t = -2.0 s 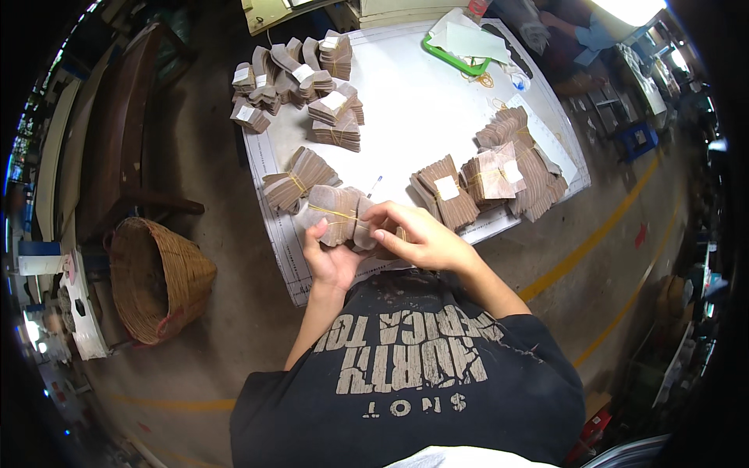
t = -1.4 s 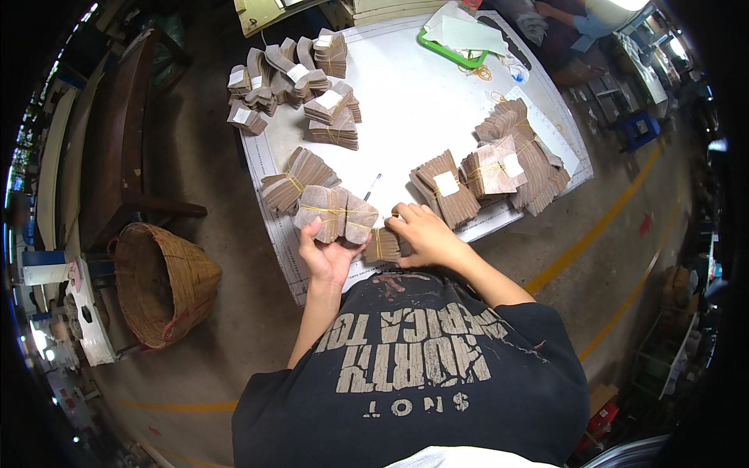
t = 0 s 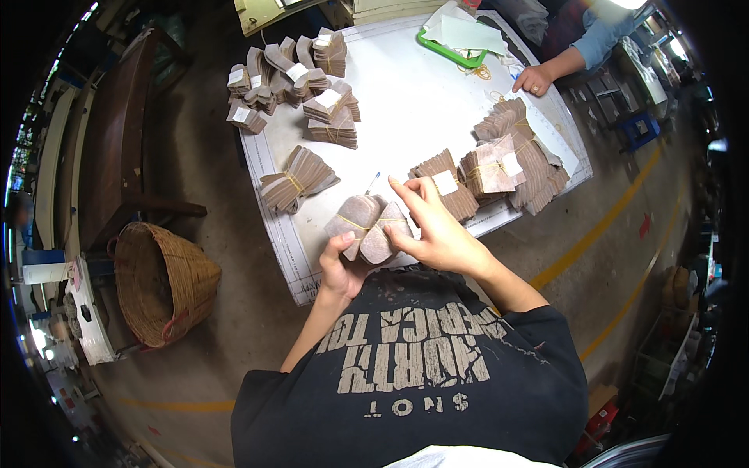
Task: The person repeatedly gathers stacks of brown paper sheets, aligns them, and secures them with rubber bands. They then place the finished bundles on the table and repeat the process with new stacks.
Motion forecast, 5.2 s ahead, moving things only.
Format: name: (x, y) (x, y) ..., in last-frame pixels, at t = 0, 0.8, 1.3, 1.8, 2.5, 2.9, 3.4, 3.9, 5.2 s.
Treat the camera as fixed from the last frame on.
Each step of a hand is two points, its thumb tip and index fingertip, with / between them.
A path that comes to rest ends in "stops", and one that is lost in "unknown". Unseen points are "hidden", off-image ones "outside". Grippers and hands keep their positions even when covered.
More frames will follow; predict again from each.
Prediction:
thick rubber-banded double bundle of brown sheets: (367, 230) (362, 228) (342, 218) (340, 215) (326, 214) (296, 211) (322, 226) (353, 254) (382, 279)
left hand: (343, 232)/(366, 208) (352, 227)/(358, 209) (317, 224)/(355, 206) (290, 230)/(329, 194) (267, 233)/(311, 190) (242, 235)/(279, 189) (278, 232)/(334, 195) (278, 260)/(319, 210) (369, 240)/(392, 208)
right hand: (388, 233)/(387, 184) (388, 231)/(345, 204) (374, 247)/(338, 229) (368, 238)/(358, 220) (423, 236)/(430, 230) (462, 197)/(457, 196) (477, 156)/(445, 138) (454, 160)/(399, 133) (427, 171)/(388, 150)

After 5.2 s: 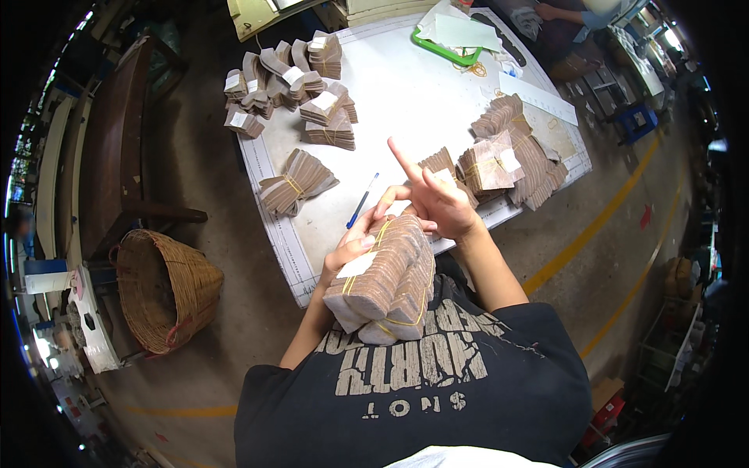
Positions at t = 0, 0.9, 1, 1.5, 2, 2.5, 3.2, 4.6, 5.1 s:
thick rubber-banded double bundle of brown sheets: (383, 278) (382, 280) (381, 281) (376, 279) (370, 282) (364, 280) (365, 245) (381, 258) (377, 263)
left hand: (369, 240)/(391, 207) (368, 243)/(378, 227) (365, 242)/(377, 230) (358, 237)/(371, 232) (350, 237)/(370, 237) (337, 243)/(354, 243) (339, 235)/(355, 232) (350, 237)/(348, 234) (347, 254)/(342, 248)
right hand: (424, 169)/(385, 150) (409, 198)/(406, 219) (420, 189)/(413, 217) (437, 204)/(435, 225) (444, 249)/(422, 254) (421, 257)/(394, 240) (392, 236)/(382, 225) (399, 258)/(391, 231) (395, 258)/(388, 231)

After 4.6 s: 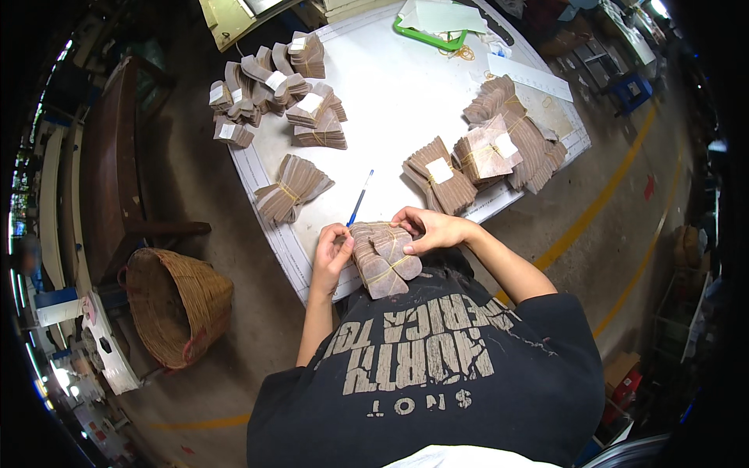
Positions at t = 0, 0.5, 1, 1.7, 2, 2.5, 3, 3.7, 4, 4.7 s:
thick rubber-banded double bundle of brown sheets: (384, 256) (381, 261) (381, 256) (370, 245) (367, 241) (367, 237) (363, 231) (370, 223) stops
left hand: (351, 238)/(349, 235) (350, 255)/(345, 249) (371, 269)/(350, 248) (363, 248)/(344, 244) (359, 240)/(342, 247) (360, 237)/(345, 247) (359, 248)/(343, 236) (365, 250)/(334, 226) (364, 253)/(331, 225) (362, 254)/(337, 232)
right hand: (402, 254)/(392, 227) (398, 256)/(389, 228) (399, 243)/(399, 220) (392, 235)/(388, 230) (385, 236)/(383, 230) (385, 241)/(382, 236) (382, 232)/(375, 225) (387, 235)/(393, 204) (390, 244)/(397, 214) (389, 240)/(401, 223)

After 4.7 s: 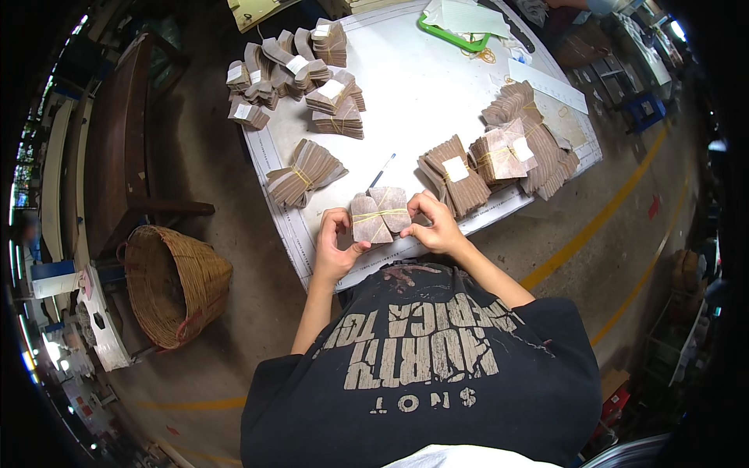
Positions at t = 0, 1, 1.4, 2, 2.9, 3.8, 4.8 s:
thick rubber-banded double bundle of brown sheets: (380, 215) (382, 214) (381, 233) (361, 222) stops
left hand: (371, 245)/(347, 220) (375, 240)/(348, 214) (372, 248)/(353, 204) (363, 245)/(345, 207) (364, 242)/(349, 219) (367, 237)/(351, 236) (364, 241)/(356, 238)
right hand: (399, 233)/(412, 217) (398, 237)/(389, 181) (413, 215)/(398, 196) (392, 241)/(378, 206) (386, 234)/(382, 208) (386, 242)/(381, 196) (387, 243)/(388, 216)

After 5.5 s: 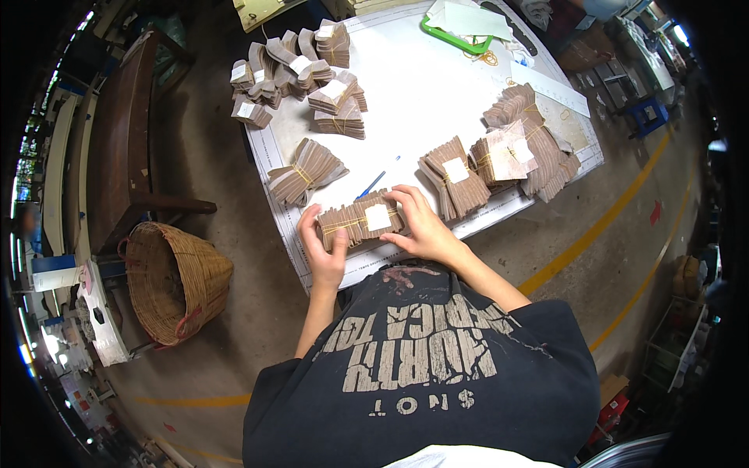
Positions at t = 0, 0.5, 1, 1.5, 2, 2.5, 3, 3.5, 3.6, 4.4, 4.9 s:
thick rubber-banded double bundle of brown sheets: (359, 220) (356, 219) (355, 220) (363, 216) (361, 219) (352, 222) (332, 235) (386, 176) (407, 136) (451, 117) (463, 113)
fan-shaped banded bundle of brown sheets: (305, 173) (305, 173) (305, 173) (305, 173) (305, 173) (305, 173) (305, 173) (305, 173) (305, 173) (308, 166) (326, 190)
left hand: (340, 228)/(319, 207) (340, 229)/(324, 197) (345, 224)/(328, 201) (365, 226)/(348, 226) (370, 228)/(360, 228) (332, 226)/(328, 209) (285, 245)/(311, 214) (323, 213)/(330, 181) (333, 209)/(339, 178) (317, 184)/(293, 149) (334, 209)/(309, 171)
right hand: (385, 236)/(389, 195) (395, 233)/(393, 193) (382, 240)/(385, 206) (371, 241)/(378, 206) (377, 240)/(384, 211) (376, 232)/(381, 199) (377, 229)/(379, 189) (411, 176)/(414, 130) (429, 139)/(445, 91) (438, 118)/(452, 77) (388, 119)/(381, 66)

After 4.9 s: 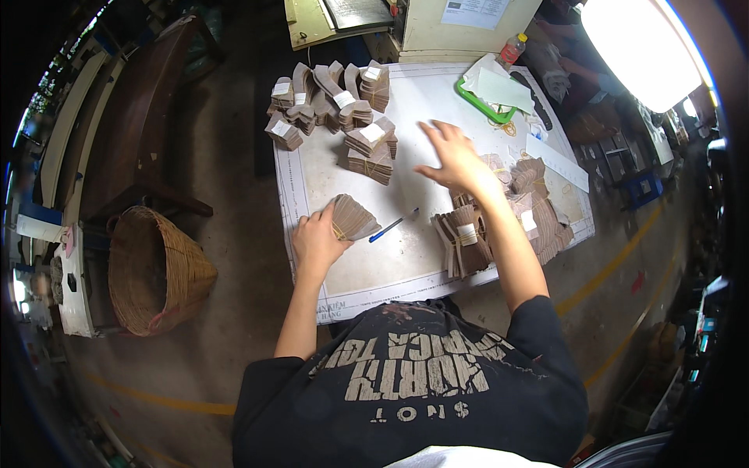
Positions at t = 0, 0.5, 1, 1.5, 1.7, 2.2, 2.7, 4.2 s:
fan-shaped banded bundle of brown sheets: (344, 223) (342, 226) (323, 202) (298, 224) (302, 200) (335, 205) stops
tiered stack of banded brown sheets with white label: (371, 149) (373, 152) (381, 181) (379, 186) (380, 185) (392, 184) (384, 256) (389, 278)
left hand: (347, 243)/(332, 202) (341, 248)/(323, 226) (291, 217)/(315, 206) (314, 230)/(321, 221) (292, 222)/(318, 207) (325, 241)/(310, 223) (343, 243)/(365, 227) (368, 274)/(356, 256)
right hand: (417, 172)/(423, 121) (376, 168)/(368, 127) (379, 195)/(384, 152) (379, 206)/(376, 164) (377, 204)/(379, 165) (388, 183)/(407, 153) (389, 258)/(400, 217) (410, 287)/(416, 256)

